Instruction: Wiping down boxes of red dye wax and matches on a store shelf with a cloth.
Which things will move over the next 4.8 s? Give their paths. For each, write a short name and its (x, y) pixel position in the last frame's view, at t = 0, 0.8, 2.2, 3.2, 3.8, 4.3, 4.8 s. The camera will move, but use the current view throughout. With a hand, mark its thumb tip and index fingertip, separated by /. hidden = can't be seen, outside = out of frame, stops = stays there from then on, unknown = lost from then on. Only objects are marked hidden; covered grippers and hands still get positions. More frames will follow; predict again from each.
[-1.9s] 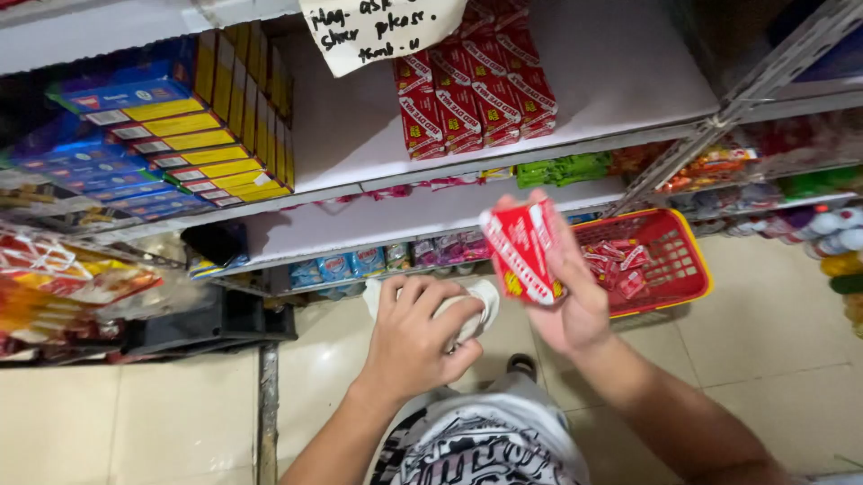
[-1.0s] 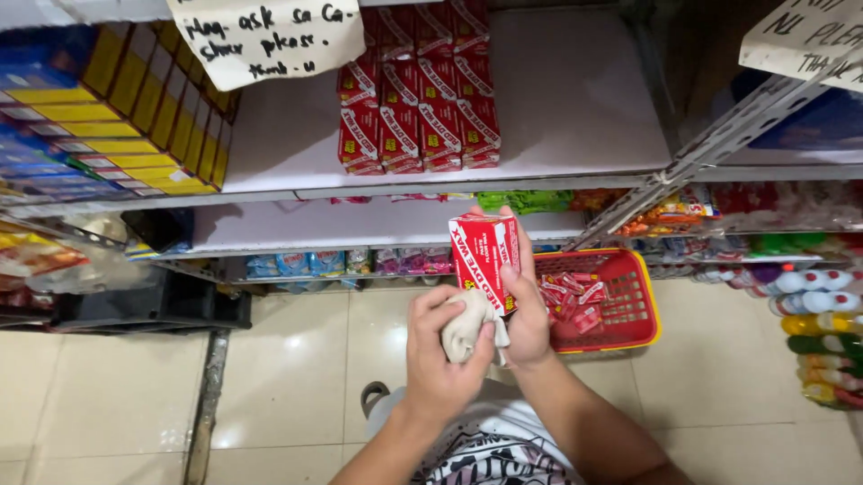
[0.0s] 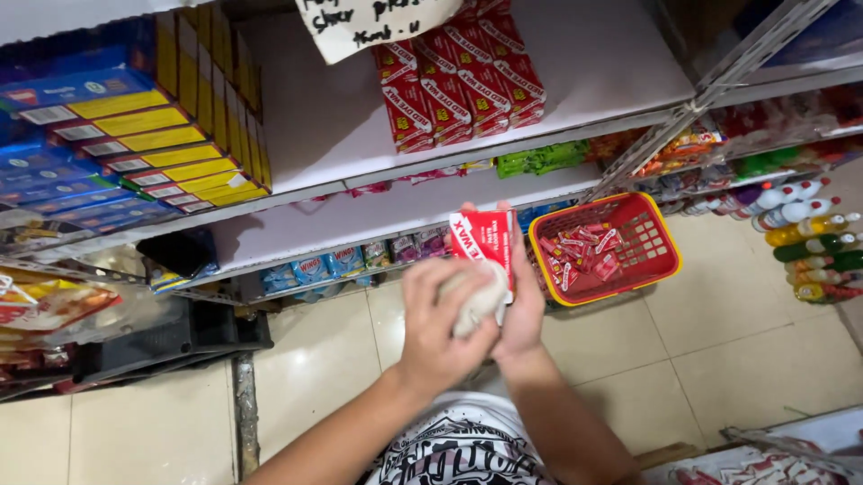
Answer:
white cloth: (480, 299) (408, 255) (508, 236) (405, 270) (389, 283) (462, 246) (531, 223)
red dye wax box: (484, 249) (443, 283) (526, 231) (437, 261) (434, 271) (482, 245) (522, 226)
left hand: (493, 304)/(493, 273) (419, 259)/(412, 224) (523, 228)/(502, 211) (419, 263)/(409, 241) (408, 285)/(386, 259) (474, 242)/(458, 215) (538, 225)/(521, 199)
right hand: (523, 248)/(505, 206) (462, 256)/(442, 220) (535, 209)/(494, 185) (439, 249)/(429, 210) (437, 254)/(435, 206) (488, 228)/(463, 192) (531, 206)/(495, 186)

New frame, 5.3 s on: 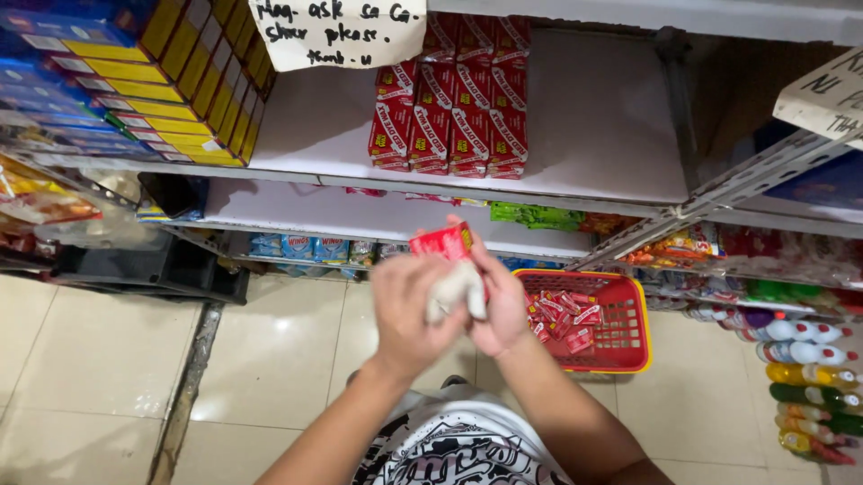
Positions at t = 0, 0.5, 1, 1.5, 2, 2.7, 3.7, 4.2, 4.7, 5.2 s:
white cloth: (454, 290) (395, 315) (350, 317) (306, 312) (321, 290) (480, 351) (310, 270) (320, 261) (320, 268) (404, 308)
red dye wax box: (446, 256) (399, 264) (352, 267) (343, 259) (371, 286) (484, 292) (382, 290) (373, 294) (387, 289) (443, 245)
left hand: (467, 294)/(453, 264) (410, 317)/(397, 291) (364, 319)/(356, 292) (322, 311)/(312, 286) (337, 291)/(325, 265) (490, 357)/(494, 331) (327, 274)/(330, 245) (333, 266)/(330, 235) (338, 284)/(334, 255) (422, 313)/(415, 291)
right hand: (473, 245)/(450, 213) (435, 256)/(416, 226) (403, 282)/(376, 228) (347, 289)/(379, 231) (381, 279)/(394, 240) (523, 265)/(477, 269) (355, 308)/(358, 255) (351, 304)/(357, 257) (367, 303)/(382, 249) (487, 242)/(438, 231)

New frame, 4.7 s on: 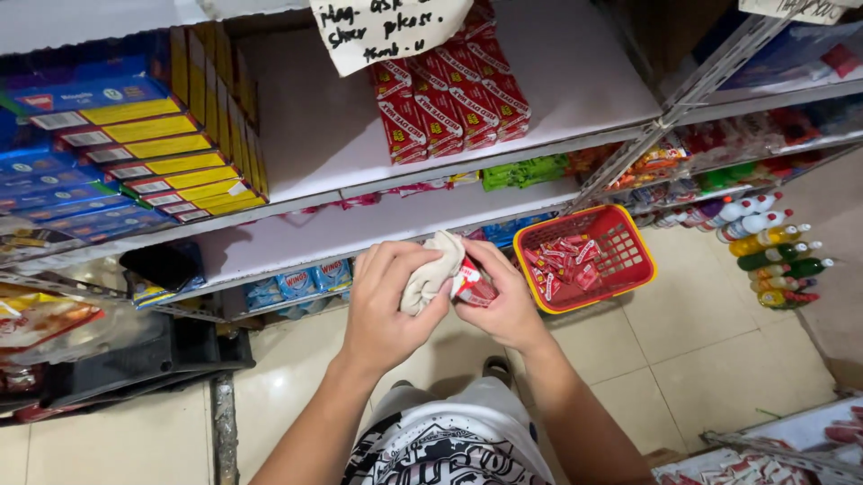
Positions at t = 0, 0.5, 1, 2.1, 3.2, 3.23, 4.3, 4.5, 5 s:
white cloth: (431, 273) (507, 287) (531, 261) (414, 261) (465, 268) (479, 272) (486, 229) (491, 259) (458, 257)
red dye wax box: (472, 280) (517, 221) (530, 214) (457, 224) (510, 249) (517, 245) (508, 62) (469, 48) (425, 33)
left hand: (453, 283)/(443, 255) (523, 287)/(514, 267) (541, 253)/(526, 241) (430, 249)/(412, 239) (473, 249)/(460, 238) (483, 253)/(471, 238) (472, 193)/(458, 181) (470, 225)/(467, 217) (453, 250)/(448, 242)
right hand: (454, 301)/(456, 244) (550, 205)/(488, 214) (552, 201)/(492, 216) (497, 240)/(492, 221) (512, 208)/(485, 220) (520, 204)/(494, 214) (508, 107)/(507, 81) (482, 77)/(467, 55) (437, 56)/(423, 35)

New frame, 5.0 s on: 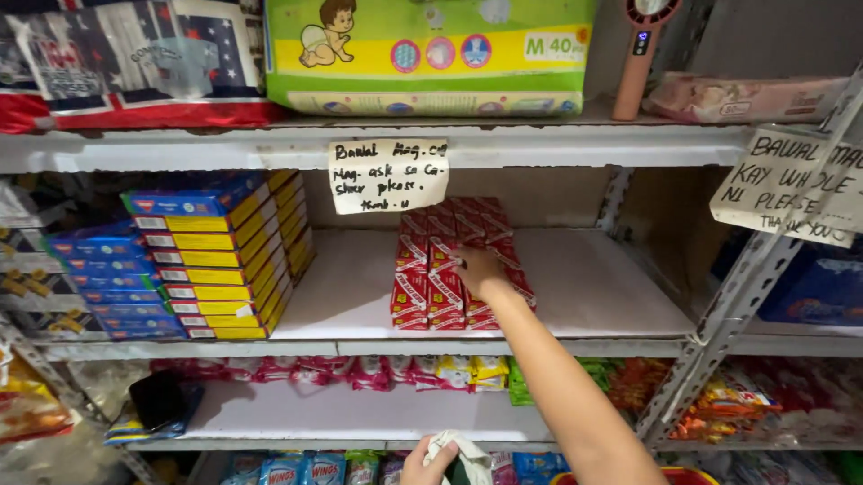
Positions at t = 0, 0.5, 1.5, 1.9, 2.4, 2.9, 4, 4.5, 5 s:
white cloth: (456, 459) outside outside outside outside (382, 473) (535, 441) (555, 428) outside
red dye wax box: (446, 253) (449, 273) stops
red dye wax box: hidden hidden (591, 471) (603, 473) outside outside (546, 456) (571, 466) (557, 445)
left hand: (451, 449)/(449, 439) (468, 462)/(471, 461) outside outside outside outside/(379, 441) (525, 444)/(526, 421) (565, 452)/(546, 405) outside/(535, 469)
right hand: (457, 269)/(451, 254) (475, 337)/(471, 325) outside outside outside outside/(405, 462) (551, 446)/(527, 413) (569, 448)/(548, 409) (573, 458)/(554, 420)

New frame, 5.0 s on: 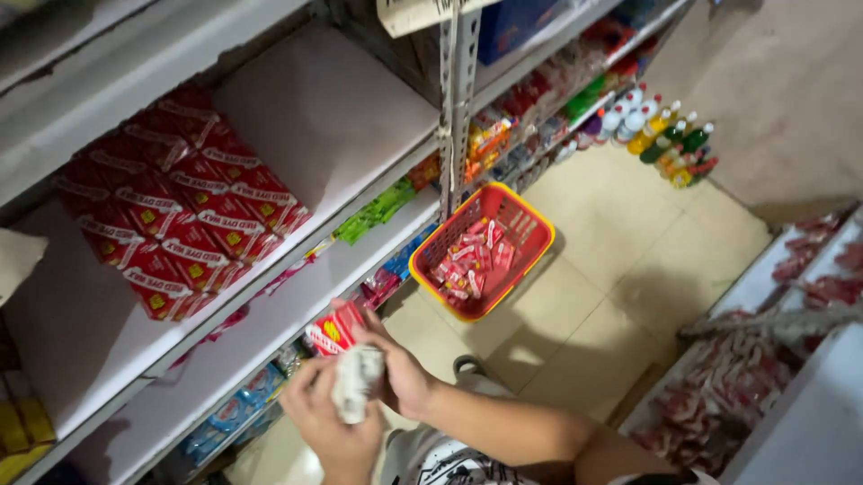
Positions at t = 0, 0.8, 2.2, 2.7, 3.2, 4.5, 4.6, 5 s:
white cloth: (356, 381) (340, 447) (326, 427) outside (300, 473) (502, 269) (513, 254) (556, 258)
red dye wax box: (338, 334) (360, 426) (284, 401) (190, 484) (266, 409) (523, 285) (532, 277) (575, 249)
left hand: (375, 395)/(337, 363) (361, 461)/(330, 423) (338, 437)/(296, 418) outside outside/(289, 444) (497, 285)/(501, 244) (506, 265)/(510, 225) (549, 279)/(557, 232)
right hand: (357, 332)/(332, 304) (381, 399)/(354, 389) (307, 368)/(289, 392) (194, 450)/(163, 457) (292, 382)/(255, 368) (530, 251)/(494, 230) (537, 244)/(503, 226) (585, 228)/(562, 230)

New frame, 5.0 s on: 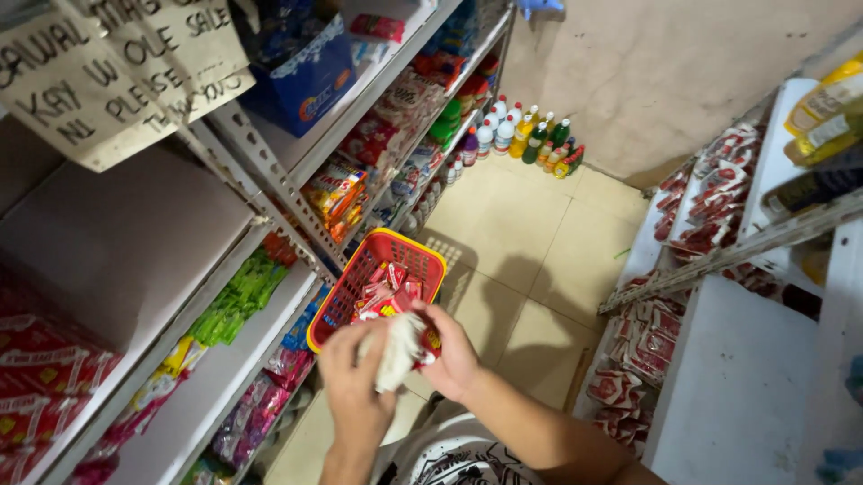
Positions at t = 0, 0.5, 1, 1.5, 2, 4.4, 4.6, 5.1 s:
white cloth: (399, 350) (405, 413) outside outside outside outside outside outside
red dye wax box: (415, 334) (397, 349) (344, 473) outside outside outside outside outside
left hand: (401, 372)/(388, 326) (394, 439)/(412, 386) outside outside outside unknown
right hand: (423, 305)/(402, 315) (429, 339)/(401, 337) (371, 476)/(346, 462) outside outside (199, 478)/outside outside outside

